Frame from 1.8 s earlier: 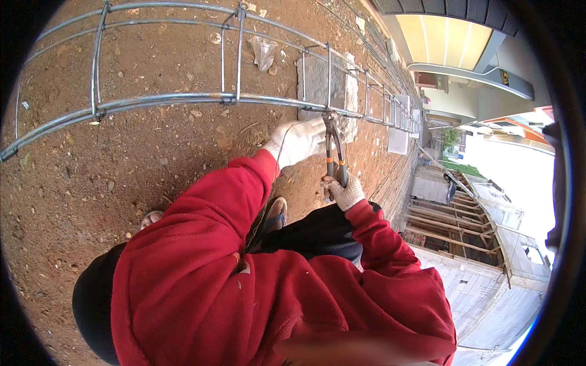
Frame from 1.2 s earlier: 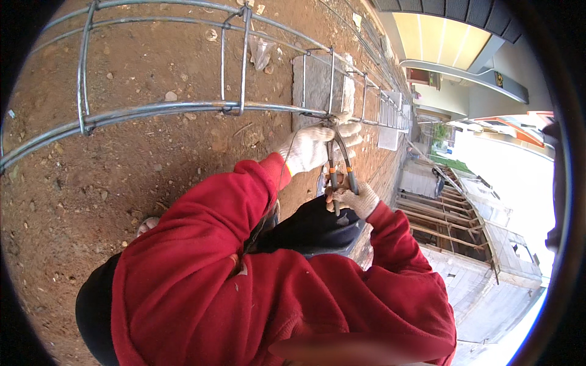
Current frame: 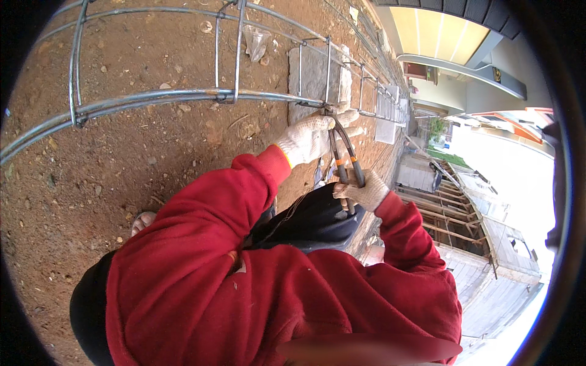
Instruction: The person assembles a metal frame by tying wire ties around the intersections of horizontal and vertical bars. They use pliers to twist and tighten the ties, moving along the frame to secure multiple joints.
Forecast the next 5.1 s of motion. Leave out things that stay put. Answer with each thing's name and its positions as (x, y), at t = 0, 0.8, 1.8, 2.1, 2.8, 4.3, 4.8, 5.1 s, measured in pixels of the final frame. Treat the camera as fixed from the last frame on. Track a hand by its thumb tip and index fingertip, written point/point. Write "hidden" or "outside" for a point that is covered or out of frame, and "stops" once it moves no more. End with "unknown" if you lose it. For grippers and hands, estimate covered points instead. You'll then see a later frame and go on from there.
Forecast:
metal pliers with gray and orange handles: (344, 157) (348, 166) (350, 154) (346, 158) (345, 161) (357, 158) (343, 150) (321, 149)
thin tie wire: (299, 199) hidden (317, 205) (378, 162) (388, 220) hidden hidden hidden
left hand: (332, 121)/(349, 106) (348, 120)/(355, 117) (350, 114)/(360, 108) (344, 111)/(359, 104) (349, 110)/(361, 104) (351, 119)/(354, 131) (351, 125)/(358, 126) (335, 135)/(325, 131)
right hand: (337, 189)/(337, 188) (340, 199)/(339, 186) (356, 183)/(371, 148) (398, 176)/(400, 162) (375, 201)/(374, 206) (355, 193)/(373, 160) (347, 178)/(341, 177) (319, 189)/(304, 178)

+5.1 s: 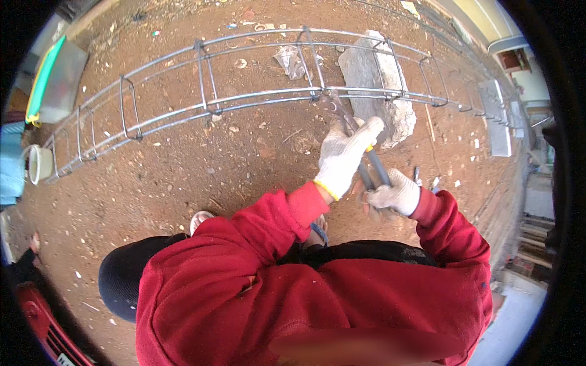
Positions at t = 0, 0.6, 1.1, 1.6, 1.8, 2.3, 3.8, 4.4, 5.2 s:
metal pliers with gray and orange handles: (360, 148) (354, 143) (347, 150) (292, 160) (276, 177) hidden (272, 177) stops
thin tie wire: hidden hidden hidden hidden hidden (278, 190) (220, 128) (226, 120) (217, 78)
left hand: (372, 127)/(366, 127) (352, 129)/(356, 121) (345, 131)/(349, 120) (286, 162)/(284, 163) (265, 167)/(266, 171) (278, 149)/(282, 148) (220, 140)/(212, 135) (243, 144)/(237, 134) (214, 110)/(214, 104)
right hand: (367, 200)/(358, 189) (373, 173)/(371, 168) (366, 183)/(362, 172) (295, 185)/(304, 176) (285, 190)/(284, 189) (274, 211)/(280, 199) (218, 110)/(234, 88) (230, 104)/(239, 93) (224, 59)/(225, 50)

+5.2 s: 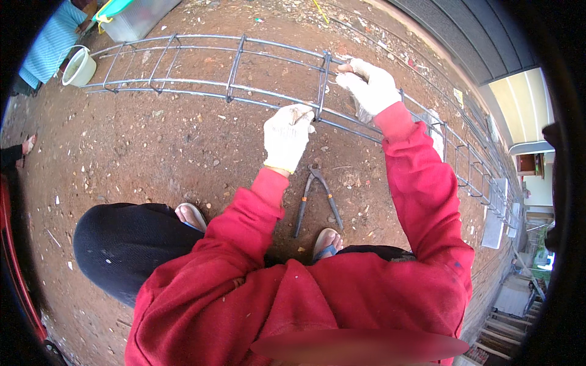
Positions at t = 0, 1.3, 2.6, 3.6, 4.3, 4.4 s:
thin tie wire: (325, 91) (314, 134) (327, 146) (324, 145) (330, 136) (330, 134)
left hand: (309, 115)/(309, 111) (326, 135)/(322, 125) (327, 129)/(323, 124) (323, 128)/(323, 122) (327, 127)/(320, 127) (327, 124)/(320, 125)
right hand: (341, 82)/(340, 74) (323, 145)/(313, 131) (339, 169)/(360, 172) (325, 144)/(335, 156) (334, 137)/(343, 134) (336, 137)/(347, 133)

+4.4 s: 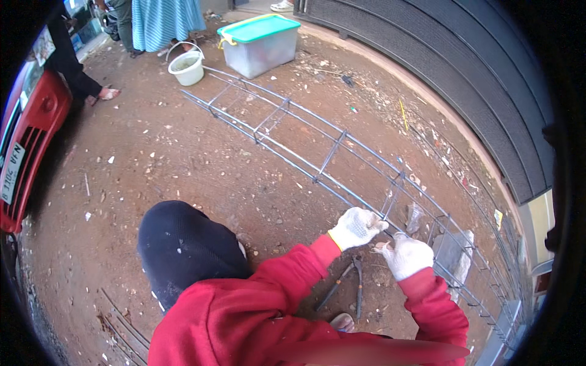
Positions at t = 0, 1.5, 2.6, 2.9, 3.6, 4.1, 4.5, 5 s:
metal pliers with gray and orange handles: (349, 282) (349, 282) (349, 282) (349, 282) (349, 282) (349, 282) (342, 280) (336, 280)
thin tie wire: (383, 235) hidden (379, 206) (380, 208) (341, 239) (332, 237) (324, 235) (310, 251)
left hand: (383, 226)/(377, 224) (361, 220)/(357, 216) (380, 218)/(386, 229) (374, 216)/(379, 225) (365, 213)/(365, 222) (370, 211)/(350, 227) (363, 195)/(363, 224) (366, 212)/(358, 222)
right hand: (387, 239)/(396, 238) (369, 227)/(375, 221) (381, 189)/(376, 183) (383, 189)/(378, 181) (370, 248)/(362, 243) (349, 272)/(357, 248) (353, 300)/(359, 293) (346, 299)/(351, 289)

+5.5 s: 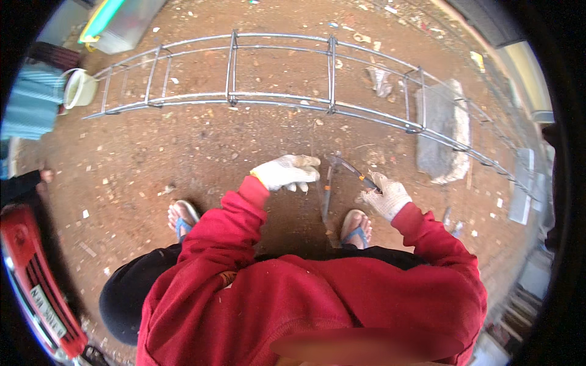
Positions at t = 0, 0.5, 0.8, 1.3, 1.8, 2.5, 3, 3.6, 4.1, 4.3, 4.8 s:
metal pliers with gray and orange handles: (344, 181) (382, 163) (380, 154) (400, 162) (398, 193) (381, 184) (385, 197) (393, 206) (407, 204) (417, 201) (439, 141)
thin tie wire: (324, 184) (374, 189) (372, 171) (359, 180) (360, 175) (357, 164) hidden hidden hidden hidden hidden
left hand: (315, 173)/(317, 168) (384, 181)/(401, 186) (373, 173)/(395, 186) (378, 150)/(398, 169) (366, 194)/(372, 195) (365, 167)/(381, 150) (374, 137)/(376, 142) (389, 148)/(405, 143) (390, 133)/(392, 135) (396, 134)/(401, 136) (379, 135)/(395, 155)
right hand: (365, 194)/(372, 173) (394, 188)/(412, 166) (383, 149)/(404, 138) (398, 158)/(401, 165) (370, 221)/(372, 221) (339, 206)/(350, 196) (356, 219)/(381, 206) (343, 232)/(350, 233) (318, 258)/(410, 153) (320, 262)/(405, 166) (449, 127)/(448, 117)

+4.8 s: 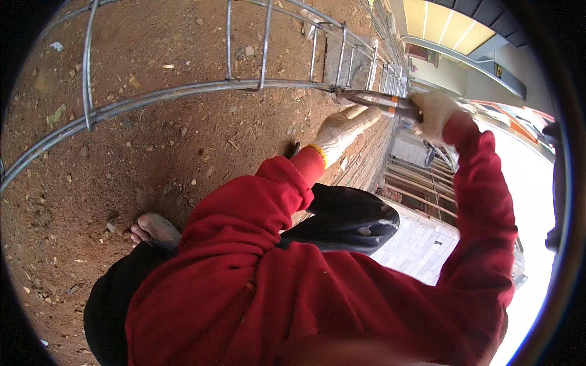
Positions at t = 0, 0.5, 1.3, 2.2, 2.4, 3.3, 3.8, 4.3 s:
metal pliers with gray and orange handles: (385, 103) (345, 152) (368, 146) (367, 136) (374, 136) (346, 131) (274, 123) (201, 136)
left hand: (372, 112)/(369, 118) (358, 129)/(350, 106) (356, 98)/(363, 100) (368, 99)/(368, 100) (375, 97)/(375, 100) (357, 99)/(354, 107) (285, 102)/(268, 92) (192, 131)/(182, 121)
right hand: (419, 121)/(415, 111) (329, 189)/(324, 173) (374, 174)/(395, 153) (375, 177)/(366, 169) (378, 179)/(383, 168) (343, 158)/(354, 145) (284, 144)/(279, 132) (227, 137)/(224, 131)

